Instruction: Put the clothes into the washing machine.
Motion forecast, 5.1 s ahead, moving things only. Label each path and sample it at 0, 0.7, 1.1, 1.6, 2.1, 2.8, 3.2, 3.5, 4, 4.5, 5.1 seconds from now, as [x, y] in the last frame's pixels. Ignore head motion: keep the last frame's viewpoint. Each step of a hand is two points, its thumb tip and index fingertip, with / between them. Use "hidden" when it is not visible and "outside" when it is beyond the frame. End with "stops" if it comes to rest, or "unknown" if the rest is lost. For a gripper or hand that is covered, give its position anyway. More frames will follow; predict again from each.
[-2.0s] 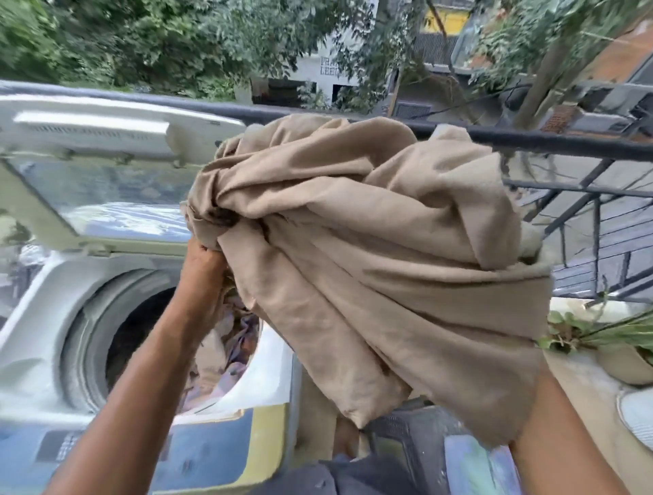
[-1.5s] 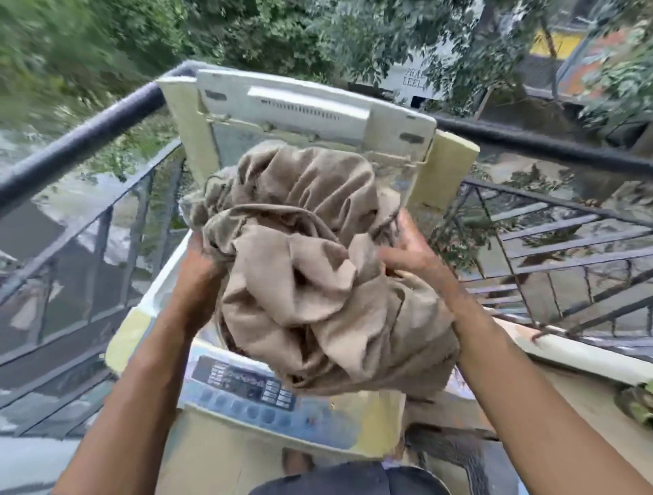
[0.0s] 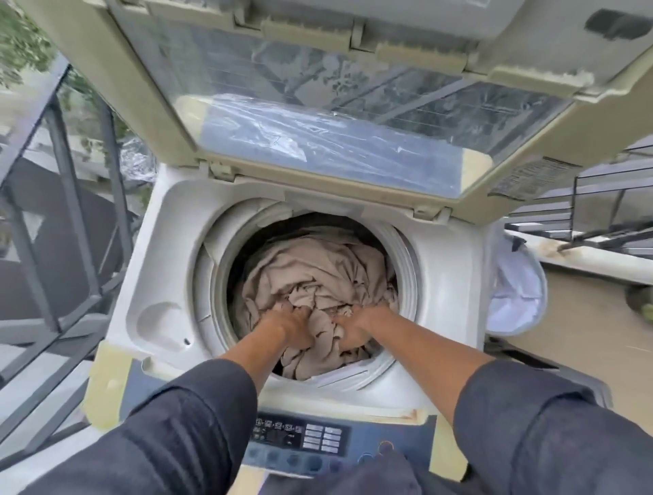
beige sheet: [314, 298] [295, 266] stops
white floral sheet: hidden [477, 283] [477, 283] [477, 283] [467, 279] [561, 280] outside outside outside outside outside
left hand: [310, 337]/[305, 302] [448, 297]/[447, 285] [583, 284]/[589, 284] [489, 292]/[491, 293] [458, 298]/[458, 298] [538, 270]/[531, 264] outside outside outside outside unknown
right hand: [337, 348]/[329, 310] [486, 311]/[479, 302] [571, 305]/[570, 298] [508, 311]/[498, 301] [483, 311]/[478, 311] [614, 274]/[629, 295] outside outside outside outside [645, 255]/[634, 268]

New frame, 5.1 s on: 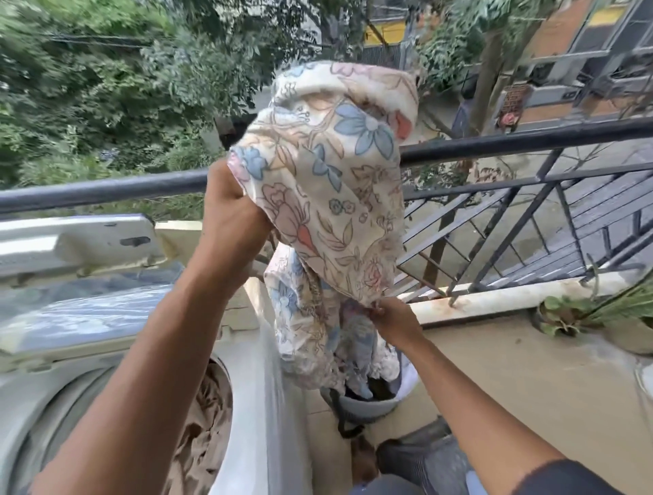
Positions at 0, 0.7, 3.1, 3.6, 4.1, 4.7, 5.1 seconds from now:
white floral sheet: [329, 214] [343, 269] hidden [341, 274] [327, 259] [317, 255] [346, 275]
left hand: [298, 181]/[309, 163] [360, 278]/[340, 222] unknown
right hand: [367, 308]/[373, 318] [362, 201]/[355, 213] unknown

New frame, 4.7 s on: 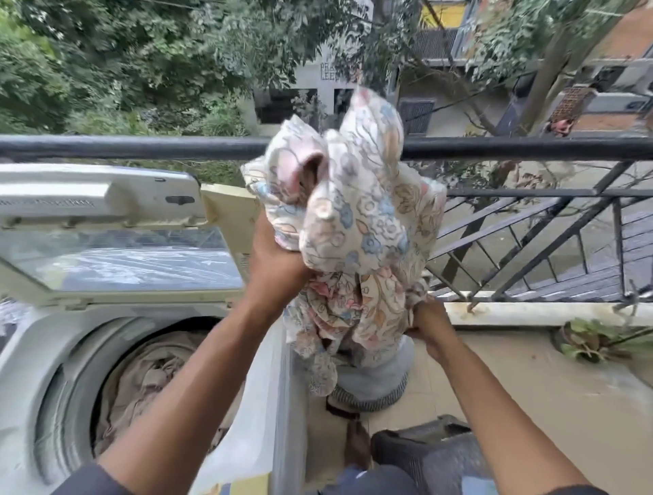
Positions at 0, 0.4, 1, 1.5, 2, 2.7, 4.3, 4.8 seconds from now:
white floral sheet: [347, 240] [377, 264] [376, 267] [383, 212] [361, 241] [349, 260] [375, 302] [154, 389]
left hand: [346, 248]/[321, 207] [391, 318]/[361, 243] [380, 275]/[341, 235] [378, 218]/[349, 178] [357, 241]/[313, 211] [387, 272]/[340, 217] [330, 299]/[301, 253] [132, 374]/[155, 293]
right hand: [409, 304]/[396, 300] [427, 237]/[411, 232] [429, 262]/[410, 251] [398, 349]/[394, 341] [434, 287]/[415, 282] [365, 233]/[342, 228] [462, 297]/[438, 289] outside/[196, 401]

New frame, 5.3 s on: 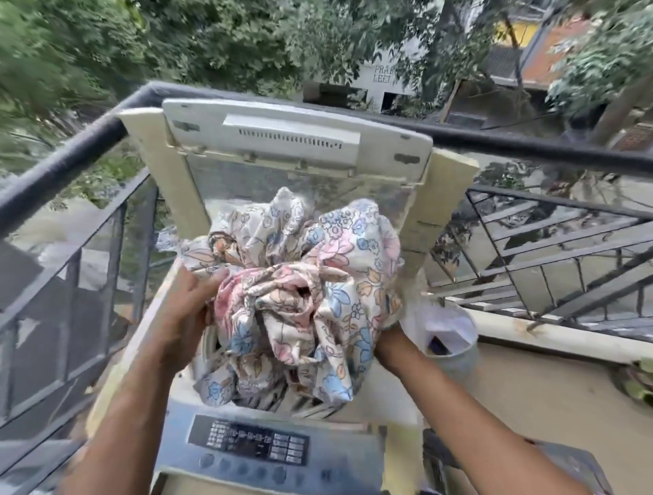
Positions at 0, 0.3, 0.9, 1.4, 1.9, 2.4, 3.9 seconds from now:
white floral sheet: [301, 301] [287, 339] [292, 340] [290, 351] [292, 346] [289, 340] [289, 340]
fabric laundry basket: [449, 342] [449, 342] [449, 342] [449, 342] [449, 342] [449, 342] [445, 357]
left hand: [252, 284]/[239, 282] [246, 312]/[233, 297] [296, 377]/[291, 309] [291, 391]/[279, 334] [296, 374]/[281, 324] [337, 341]/[333, 324] [433, 389]/[425, 383]
right hand: [370, 330]/[370, 315] [342, 340]/[335, 328] [301, 374]/[313, 323] [311, 384]/[324, 343] [309, 372]/[323, 331] [346, 328]/[344, 315] [456, 390]/[459, 395]

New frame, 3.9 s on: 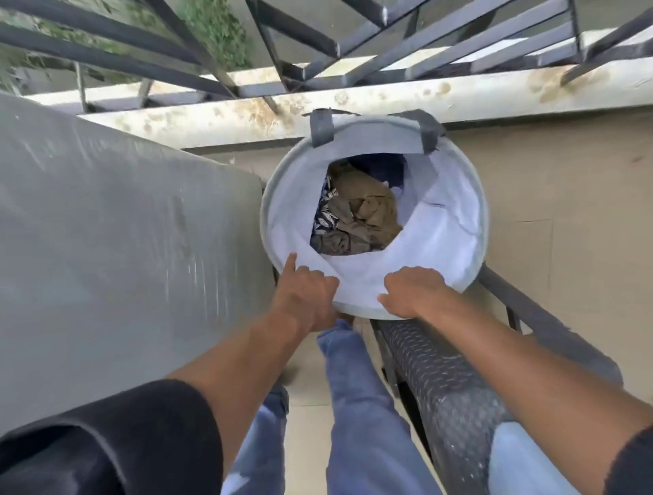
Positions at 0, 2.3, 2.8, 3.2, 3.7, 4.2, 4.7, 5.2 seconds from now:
olive green garment: [342, 240] hidden hidden outside outside stops
fabric laundry basket: [374, 216] [382, 278] stops

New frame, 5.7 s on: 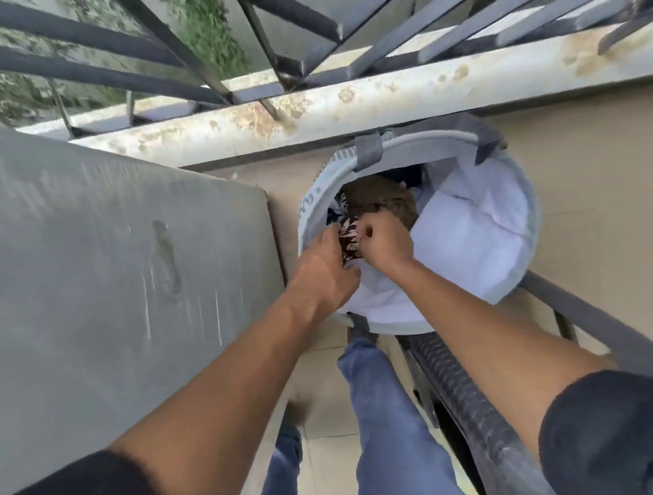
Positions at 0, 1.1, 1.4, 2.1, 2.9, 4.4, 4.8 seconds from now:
black leaf-print garment: [348, 233] hidden hidden hidden hidden outside outside

